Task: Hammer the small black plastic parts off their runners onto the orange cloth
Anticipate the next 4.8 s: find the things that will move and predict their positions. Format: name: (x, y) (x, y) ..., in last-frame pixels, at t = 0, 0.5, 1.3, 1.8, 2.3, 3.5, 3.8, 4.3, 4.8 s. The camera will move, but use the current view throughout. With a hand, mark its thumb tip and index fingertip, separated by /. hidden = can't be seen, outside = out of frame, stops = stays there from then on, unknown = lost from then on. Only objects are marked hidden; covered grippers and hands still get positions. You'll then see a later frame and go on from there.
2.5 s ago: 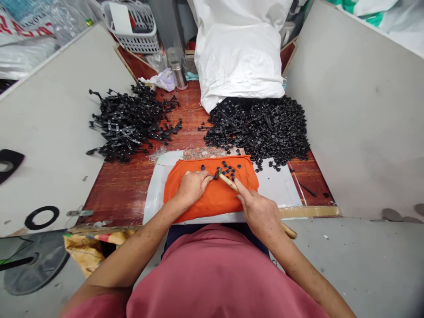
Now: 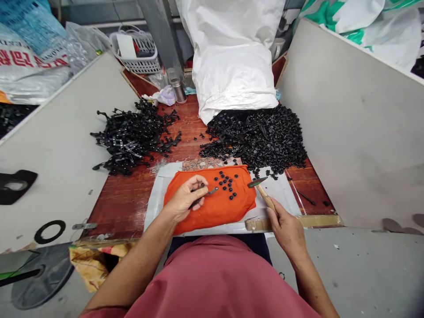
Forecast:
wooden-handled hammer: (268, 201) (266, 200) (267, 200) (268, 200) (267, 200) (237, 186) (236, 184) (238, 182) (251, 172)
black plastic runner: (203, 193) (196, 183) (205, 176) (211, 177) (212, 178) (210, 178) (204, 184) (205, 191) (203, 190)
left hand: (210, 188)/(207, 186) (203, 183)/(202, 187) (214, 178)/(210, 182) (214, 176)/(210, 181) (215, 176)/(209, 181) (215, 179)/(211, 185) (204, 174)/(209, 172) (210, 185)/(217, 185) (205, 198)/(213, 192)
right hand: (270, 207)/(268, 196) (268, 208)/(268, 197) (268, 208)/(267, 198) (269, 208)/(268, 198) (268, 208)/(268, 198) (239, 191)/(235, 176) (238, 190)/(235, 177) (241, 188)/(235, 173) (254, 182)/(250, 165)

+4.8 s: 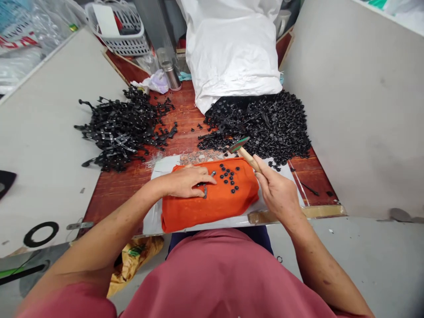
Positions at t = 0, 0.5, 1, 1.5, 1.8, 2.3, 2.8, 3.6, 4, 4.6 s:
wooden-handled hammer: (254, 165) (266, 191) (266, 190) (254, 187) (242, 187) (242, 186) (239, 183) (235, 185) (236, 186) (265, 196)
black plastic runner: (204, 185) (204, 179) (214, 173) (215, 173) (213, 173) (214, 173) (207, 190) (226, 198) (227, 202) (218, 188)
left hand: (207, 192)/(215, 186) (209, 172)/(205, 179) (217, 174)/(213, 181) (217, 176)/(214, 180) (217, 177)/(213, 181) (216, 177)/(214, 180) (205, 194)/(215, 192) (229, 187)/(224, 189) (220, 202)/(221, 186) (216, 177)/(220, 179)
right hand: (258, 176)/(254, 157) (270, 198)/(266, 185) (269, 198)/(267, 185) (260, 195)/(254, 178) (248, 194)/(243, 176) (246, 193)/(241, 175) (245, 191)/(239, 175) (231, 198)/(229, 191) (231, 199)/(230, 199) (268, 205)/(262, 193)

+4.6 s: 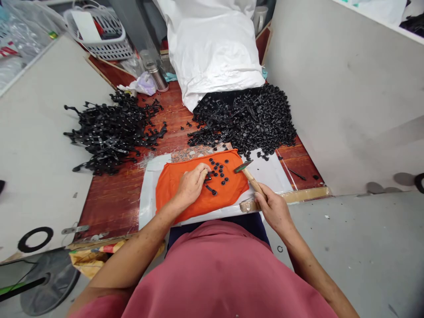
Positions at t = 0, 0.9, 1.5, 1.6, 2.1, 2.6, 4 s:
wooden-handled hammer: (255, 185) (254, 184) (253, 184) (253, 185) (248, 179) (235, 182) (259, 181)
left hand: (206, 170)/(210, 172) (209, 170)/(213, 172) (208, 169)/(213, 171) (209, 170)/(213, 172) (209, 169)/(213, 171) (208, 170)/(211, 170) (211, 119)/(209, 121)
right hand: (258, 192)/(253, 182) (257, 193)/(252, 182) (257, 193)/(252, 182) (257, 193)/(252, 182) (254, 191)/(248, 172) (244, 192)/(235, 175) (263, 189)/(259, 177)

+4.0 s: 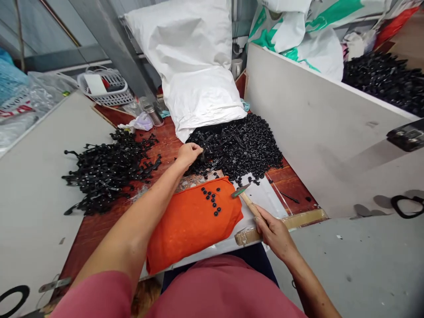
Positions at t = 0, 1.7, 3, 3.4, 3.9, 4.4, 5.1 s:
wooden-handled hammer: (252, 208) (257, 208) (252, 218) (251, 219) (251, 219) (248, 218) (245, 218)
black plastic runner: (201, 154) (187, 196) (208, 220) stops
left hand: (202, 150)/(200, 152) (185, 205)/(191, 202) (210, 214)/(202, 227) stops
right hand: (256, 217)/(252, 204) (254, 218)/(252, 208) (254, 228)/(250, 219) (254, 228)/(249, 218) (253, 228)/(249, 219) (253, 229)/(247, 211) (251, 229)/(244, 209)

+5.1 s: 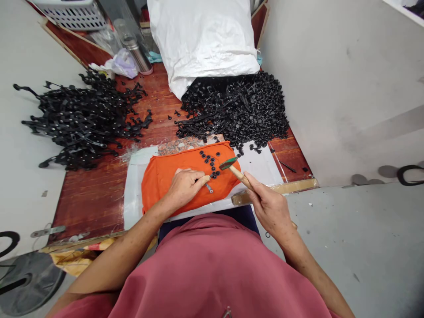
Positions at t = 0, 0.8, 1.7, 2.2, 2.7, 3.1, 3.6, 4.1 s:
wooden-handled hammer: (244, 181) (244, 182) (232, 185) (236, 179) (241, 183) (240, 182) (240, 181) (239, 175)
black plastic runner: (207, 184) (208, 185) (208, 187) (208, 183) (206, 168) stops
left hand: (209, 177)/(199, 189) (210, 179)/(200, 190) (210, 179)/(202, 190) (205, 185)/(209, 185) (205, 169)/(204, 173) stops
right hand: (250, 191)/(245, 173) (249, 192)/(244, 174) (241, 195)/(232, 179) (240, 188)/(236, 171) (245, 191)/(241, 176) (246, 191)/(241, 175) (247, 190)/(241, 174) (240, 185)/(236, 167)

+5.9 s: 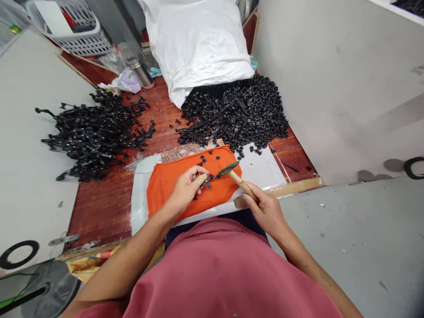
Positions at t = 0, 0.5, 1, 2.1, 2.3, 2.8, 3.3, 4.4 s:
wooden-handled hammer: (243, 185) (225, 179) (230, 178) (230, 185) (239, 184) (255, 180) (250, 185) (243, 182)
black plastic runner: (204, 182) (213, 204) (220, 200) (215, 191) (219, 186) (211, 184) (215, 182) (216, 182)
left hand: (209, 174)/(208, 175) (206, 193)/(209, 186) (218, 216)/(225, 210) (215, 187)/(216, 186) (215, 183)/(217, 178) (207, 175)/(206, 180) (212, 173)/(212, 177) (212, 173)/(213, 177)
right hand: (245, 196)/(239, 183) (223, 193)/(221, 191) (227, 190)/(224, 186) (222, 201)/(222, 195) (222, 195)/(224, 194) (254, 191)/(248, 184) (254, 194)/(248, 181) (251, 194)/(243, 176)

